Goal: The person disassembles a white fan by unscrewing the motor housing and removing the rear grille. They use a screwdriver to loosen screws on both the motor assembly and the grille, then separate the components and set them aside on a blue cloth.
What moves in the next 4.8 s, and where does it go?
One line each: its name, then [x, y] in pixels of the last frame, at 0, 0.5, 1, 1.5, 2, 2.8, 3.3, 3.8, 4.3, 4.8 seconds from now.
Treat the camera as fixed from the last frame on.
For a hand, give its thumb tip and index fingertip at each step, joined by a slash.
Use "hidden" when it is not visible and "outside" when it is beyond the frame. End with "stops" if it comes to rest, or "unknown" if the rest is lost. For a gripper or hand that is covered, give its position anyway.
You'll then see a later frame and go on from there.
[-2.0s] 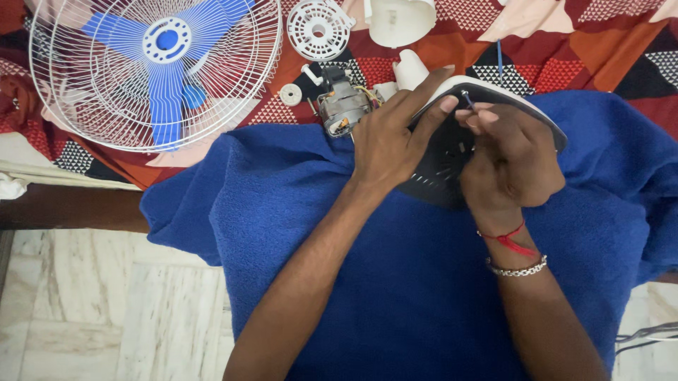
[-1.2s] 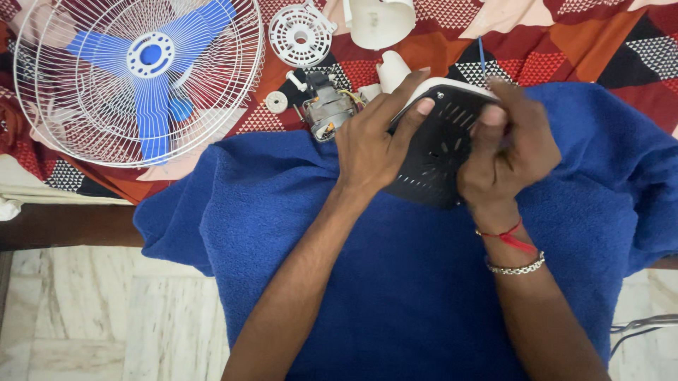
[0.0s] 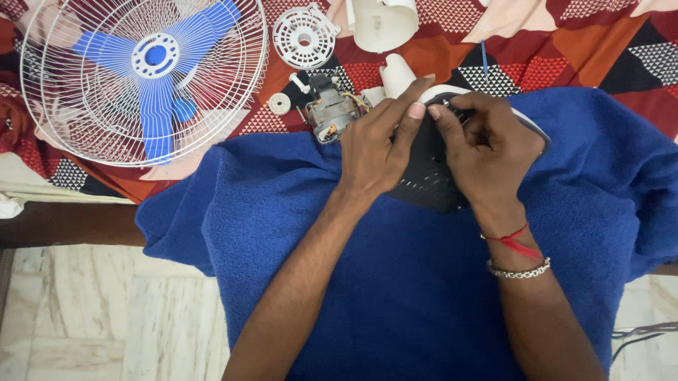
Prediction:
white fan base with black bottom plate: [456, 148] [456, 149] [456, 150] [450, 149] [454, 151] [461, 154] [464, 145] [458, 146] [446, 122] [449, 94]
small blue screwdriver: hidden hidden hidden [529, 110] [492, 139] [582, 97] hidden hidden hidden hidden
small silver screw: [446, 103] [446, 104] [446, 108] [447, 112] [447, 117] [525, 80] [553, 97] [583, 115] stops
left hand: [421, 107]/[430, 76] [421, 107]/[429, 77] [423, 110]/[432, 77] [430, 109]/[429, 76] [440, 121]/[432, 106] [430, 130]/[430, 96] [443, 123]/[400, 98] [438, 117]/[399, 114] [376, 102]/[364, 64] [420, 112]/[390, 73]
right hand: [440, 107]/[460, 100] [440, 111]/[457, 100] [450, 106]/[455, 104] [514, 89]/[502, 86] [464, 106]/[452, 120] [537, 80]/[536, 89] [586, 106]/[591, 111] [592, 79]/[577, 93] [500, 103]/[498, 105] [503, 91]/[492, 99]

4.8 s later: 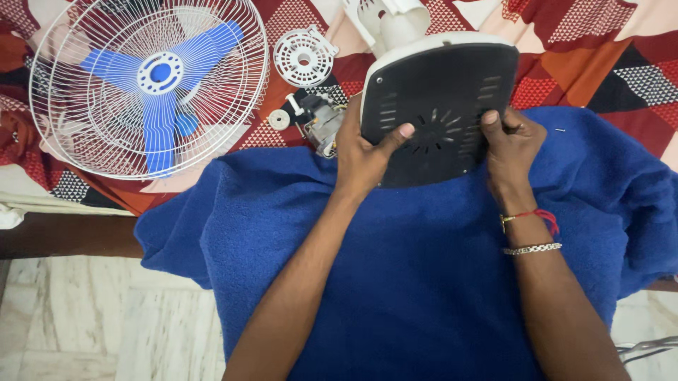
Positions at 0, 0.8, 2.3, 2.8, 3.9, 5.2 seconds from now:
small blue screwdriver: hidden [514, 136] [415, 105] [415, 105] [399, 97] [407, 104]
small silver screw: [379, 79] [379, 79] [396, 84] [397, 84] [390, 85] [389, 87]
left hand: [412, 128]/[384, 93] [405, 111]/[372, 66] [390, 120]/[387, 66] [393, 115]/[386, 66] [402, 113]/[399, 93] [396, 100]/[380, 74]
right hand: [488, 110]/[479, 117] [567, 106]/[539, 102] [425, 112]/[440, 85] [425, 110]/[436, 85] [410, 120]/[429, 88] [405, 114]/[421, 120]

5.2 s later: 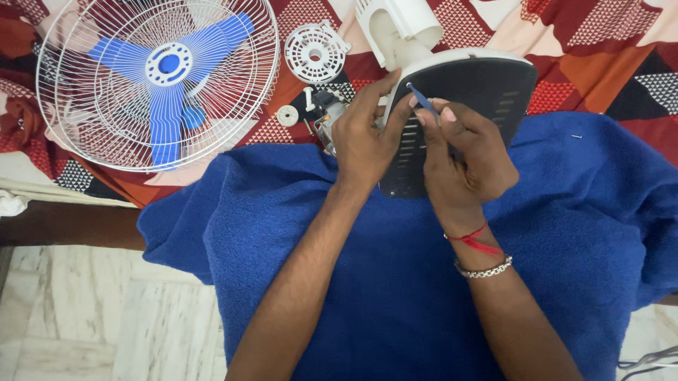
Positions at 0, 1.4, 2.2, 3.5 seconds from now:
right hand: [424, 114]/[441, 121] [443, 105]/[458, 110] [461, 98]/[472, 108] [412, 121]/[425, 121]

